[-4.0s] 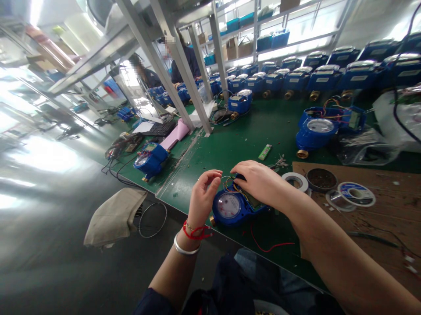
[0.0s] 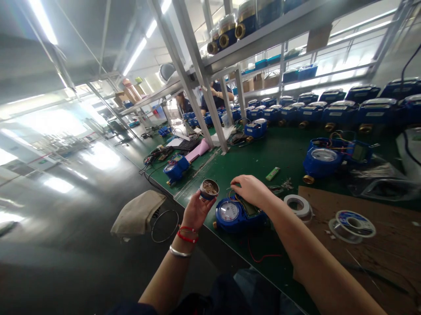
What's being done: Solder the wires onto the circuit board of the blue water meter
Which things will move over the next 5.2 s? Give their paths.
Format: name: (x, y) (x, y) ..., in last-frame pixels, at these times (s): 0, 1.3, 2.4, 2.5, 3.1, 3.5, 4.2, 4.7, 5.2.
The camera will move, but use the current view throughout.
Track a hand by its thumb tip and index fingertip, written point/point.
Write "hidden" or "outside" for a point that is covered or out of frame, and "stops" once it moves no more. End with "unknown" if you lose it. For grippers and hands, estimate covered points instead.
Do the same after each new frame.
small round flux tin: (209, 190) (221, 185) (219, 190) stops
left hand: (202, 190)/(208, 187) (214, 186)/(216, 179) (213, 187)/(213, 186) (212, 189)/(212, 186) (229, 196)/(229, 196) stops

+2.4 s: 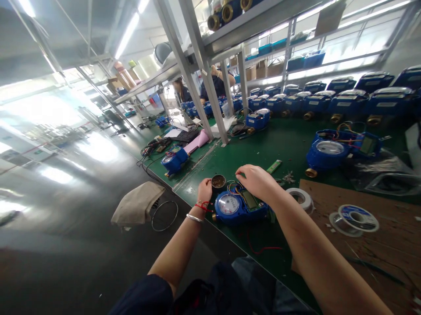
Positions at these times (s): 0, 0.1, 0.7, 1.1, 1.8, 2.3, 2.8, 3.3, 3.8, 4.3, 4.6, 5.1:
left hand: (213, 179)/(213, 178) (211, 182)/(211, 179) (229, 189)/(230, 190) (229, 188)/(230, 189) (230, 187)/(232, 187) (230, 188)/(231, 187) (229, 187)/(231, 188) (228, 187)/(229, 189) (231, 185)/(232, 188) (224, 197)/(225, 189) (230, 208)/(226, 193) (233, 221)/(226, 202)
right hand: (238, 175)/(237, 176) (239, 174)/(237, 176) (234, 181)/(232, 182) (239, 179)/(236, 180) (241, 179)/(239, 182) (238, 180)/(235, 183) (238, 180)/(233, 179) (238, 177)/(234, 178) (239, 180)/(235, 181) (241, 174)/(235, 172) (244, 172)/(238, 170) (255, 201)/(257, 185)

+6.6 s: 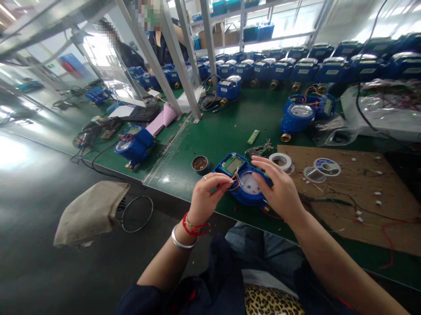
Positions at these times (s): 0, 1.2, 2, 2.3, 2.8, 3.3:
right hand: (255, 177)/(250, 164) (244, 186)/(238, 181) (244, 191)/(240, 176) (249, 191)/(245, 176) (247, 187)/(244, 185) (245, 192)/(242, 185)

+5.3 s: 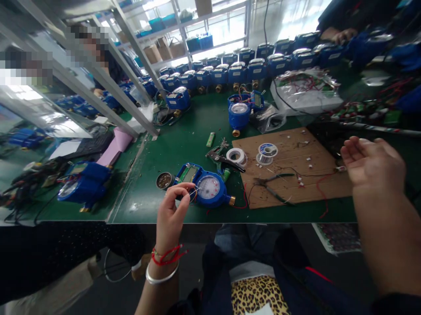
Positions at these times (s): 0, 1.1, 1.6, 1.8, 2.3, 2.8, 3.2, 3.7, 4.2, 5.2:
black soldering iron: (385, 129) (399, 135) (374, 139) (365, 140) (334, 145) (334, 144) (334, 143) (348, 137) (289, 162) (249, 184)
right hand: (360, 146)/(379, 136) (368, 131)/(374, 127) unknown

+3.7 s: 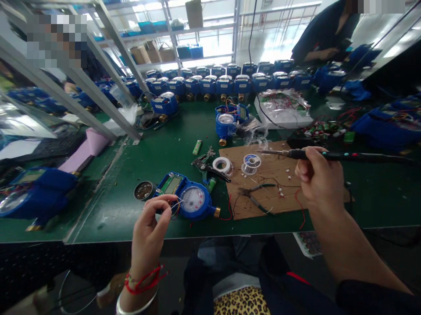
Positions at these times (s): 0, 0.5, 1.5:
black soldering iron: (317, 156) (270, 179) (232, 200)
right hand: (306, 149)/(305, 155) (264, 173)/(262, 174) (219, 202)/(219, 195)

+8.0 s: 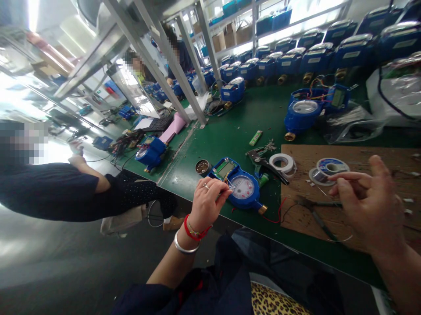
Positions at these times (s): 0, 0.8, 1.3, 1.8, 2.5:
loose red wire: (280, 212) (280, 212) (280, 212) (279, 216) (339, 239)
left hand: (230, 192)/(227, 193) (224, 211)/(219, 197) (226, 194)/(230, 190) (232, 196)/(232, 193) (221, 179)/(226, 179)
right hand: (336, 184)/(369, 157) (305, 197)/(301, 186) (295, 208)/(288, 194) (283, 208)/(282, 202) (338, 205)/(322, 193)

